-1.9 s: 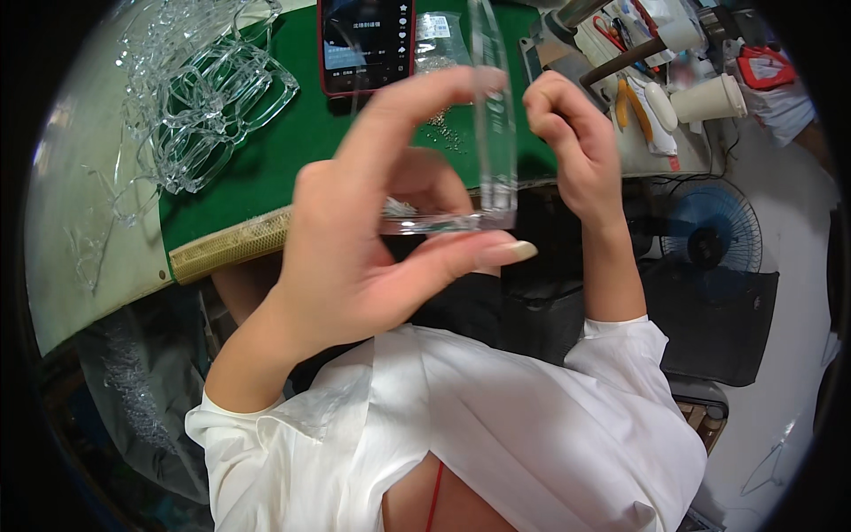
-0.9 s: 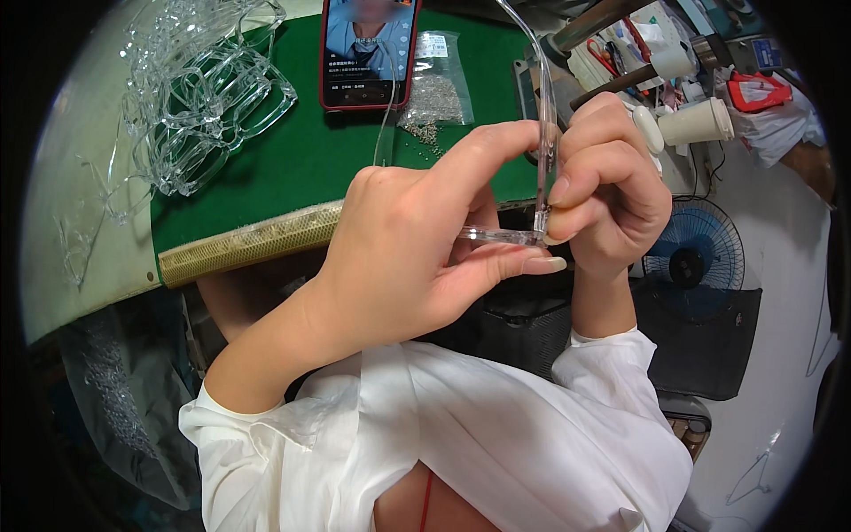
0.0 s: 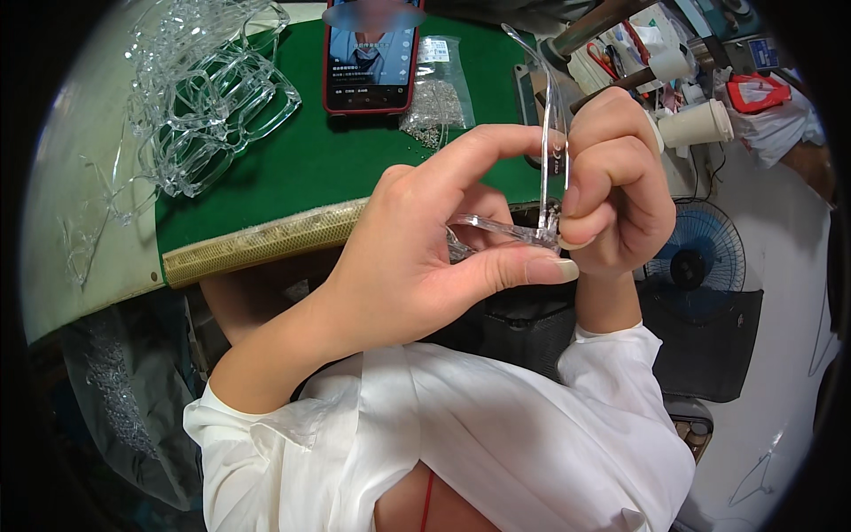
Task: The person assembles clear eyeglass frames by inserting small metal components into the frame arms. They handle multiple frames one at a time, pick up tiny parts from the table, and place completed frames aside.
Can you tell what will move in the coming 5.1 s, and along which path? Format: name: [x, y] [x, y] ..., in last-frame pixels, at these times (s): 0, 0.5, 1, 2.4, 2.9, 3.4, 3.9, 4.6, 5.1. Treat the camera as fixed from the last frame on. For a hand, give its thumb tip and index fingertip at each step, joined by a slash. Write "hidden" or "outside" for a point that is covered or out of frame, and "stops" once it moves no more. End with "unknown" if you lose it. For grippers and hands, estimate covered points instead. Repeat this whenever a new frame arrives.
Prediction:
clear eyeglass frame: [521, 229] [524, 225] [572, 145] [618, 112] [138, 307] [236, 264] [292, 253] [325, 238] [330, 234]
left hand: [542, 273]/[534, 144] [546, 271]/[537, 135] [571, 166]/[574, 91] [623, 141]/[642, 88] [82, 240]/[73, 181] [231, 261]/[258, 93] [288, 277]/[255, 91] [344, 267]/[303, 98] [351, 260]/[312, 101]
right hand: [555, 249]/[559, 187] [555, 243]/[570, 187] [605, 151]/[591, 107] unknown

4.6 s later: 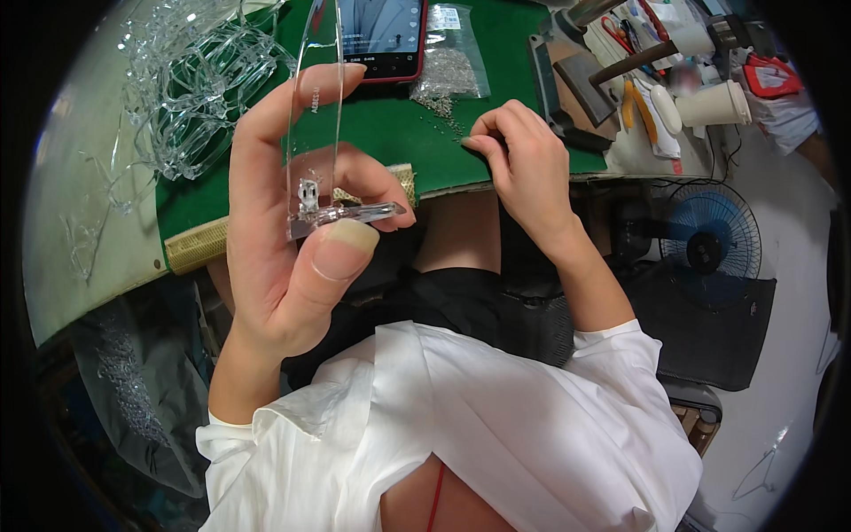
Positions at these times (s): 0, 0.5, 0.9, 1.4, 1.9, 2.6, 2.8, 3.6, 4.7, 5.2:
clear eyeglass frame: [330, 210] [335, 206] [337, 209] [336, 216] [346, 217] [347, 220] [362, 216] [538, 206] stops
left hand: [349, 241]/[305, 63] [358, 233]/[315, 65] [359, 237]/[320, 70] [367, 240]/[328, 81] [382, 244]/[339, 85] [379, 244]/[335, 73] [397, 241]/[347, 67] [555, 234]/[536, 103] [564, 233]/[538, 103] [580, 235]/[532, 107]
right hand: [478, 136]/[488, 138] [474, 140]/[487, 137] [492, 127]/[493, 130] [484, 136]/[487, 128] [486, 129]/[492, 123] [482, 128]/[493, 129] [484, 125]/[493, 124] [549, 186]/[569, 155] [555, 182]/[569, 148] [555, 180]/[569, 150]

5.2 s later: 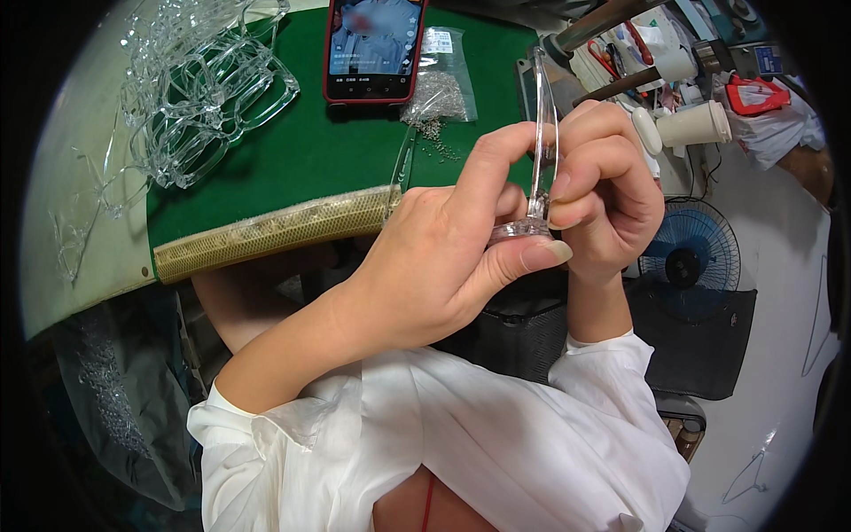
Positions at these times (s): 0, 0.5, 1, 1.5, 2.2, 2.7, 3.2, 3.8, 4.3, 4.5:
clear eyeglass frame: [524, 223] [586, 148] [672, 98] [675, 87] [527, 83] [77, 243] [73, 216] stops
clear eyeglass frame: hidden hidden hidden hidden hidden hidden [206, 60] [136, 236] [294, 260] [298, 254]
left hand: [561, 255]/[519, 133] [602, 181]/[574, 81] [628, 119]/[606, 112] [647, 101]/[621, 100] [521, 131]/[518, 137] [64, 302]/[80, 283] [193, 54]/[196, 37] unknown
right hand: [539, 204]/[552, 176] [626, 158]/[573, 125] [693, 94]/[664, 89] [790, 120]/[780, 97] [718, 123]/[734, 113] [592, 125]/[599, 112] [559, 149]/[562, 138] [479, 164]/[480, 151] [473, 161]/[468, 156] [474, 160]/[470, 154]

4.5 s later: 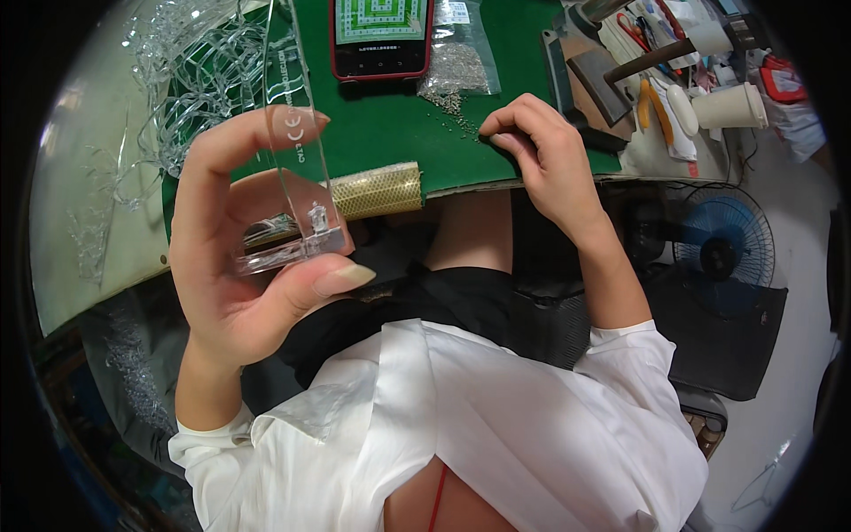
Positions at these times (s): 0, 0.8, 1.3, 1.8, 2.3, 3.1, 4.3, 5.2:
clear eyeglass frame: [295, 242] [336, 225] [366, 218] [553, 212] [546, 214] [449, 152] [545, 196] [545, 195]
left hand: [357, 271]/[288, 110] [390, 251]/[336, 98] [426, 253]/[372, 66] [558, 250]/[562, 118] [549, 249]/[555, 122] [489, 187]/[443, 27] [549, 232]/[547, 98] [554, 231]/[550, 104]
right hand: [501, 135]/[496, 129] [491, 133]/[495, 132] [487, 139]/[494, 137] [576, 199]/[598, 164] [570, 199]/[591, 167] [494, 139]/[499, 134] [601, 182]/[582, 150] [578, 188]/[585, 149]

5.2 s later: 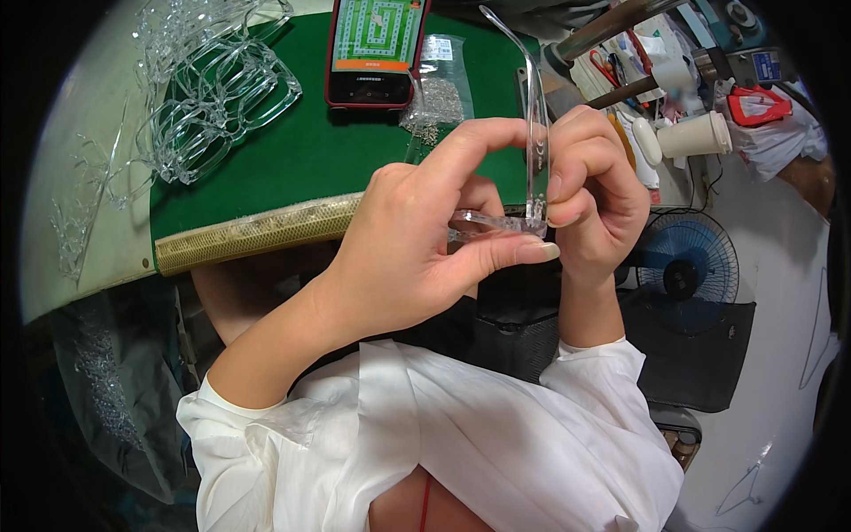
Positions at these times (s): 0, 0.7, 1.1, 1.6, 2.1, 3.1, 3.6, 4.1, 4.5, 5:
clear eyeglass frame: [511, 219] [631, 115] [661, 99] [657, 98] [269, 132] [237, 263] [264, 244] [266, 238] [271, 235] [275, 236]
left hand: [518, 251]/[519, 139] [613, 138]/[619, 117] [642, 110]/[642, 106] [649, 106]/[649, 100] [298, 189]/[351, 6] [226, 272]/[248, 104] [269, 252]/[261, 110] [280, 249]/[263, 104] [289, 252]/[278, 107] [290, 248]/[269, 104]
right hand: [540, 212]/[547, 179] [668, 114]/[649, 94] [695, 94]/[683, 93] [818, 216]/[817, 195] [508, 118]/[510, 91] [469, 164]/[468, 157] [472, 163]/[469, 158] [457, 161]/[466, 159] [457, 160]/[465, 159] [454, 170]/[462, 167]

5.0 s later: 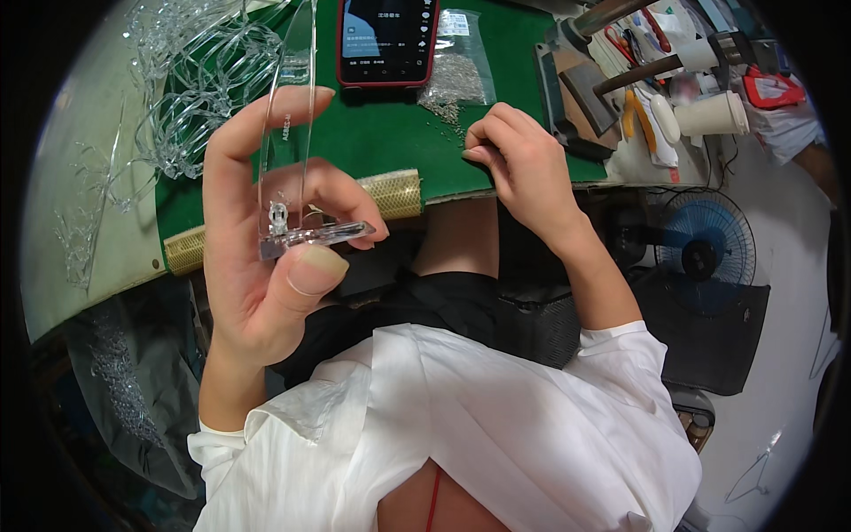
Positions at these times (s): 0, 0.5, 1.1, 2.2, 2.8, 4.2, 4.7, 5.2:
clear eyeglass frame: [295, 231] [454, 229] [541, 221] [542, 220] [544, 220] [542, 207] [542, 216] [540, 209]
left hand: [318, 248]/[277, 87] [510, 268]/[445, 91] [576, 265]/[535, 108] [576, 266]/[534, 111] [581, 264]/[541, 121] [592, 247]/[541, 117] [580, 256]/[535, 100] [591, 252]/[543, 112]
right hand: [475, 149]/[483, 145] [547, 119]/[546, 123] [549, 185]/[573, 166] [549, 194]/[571, 165] [560, 197]/[570, 157] [559, 207]/[571, 160] [550, 198]/[570, 154] [550, 185]/[568, 156]

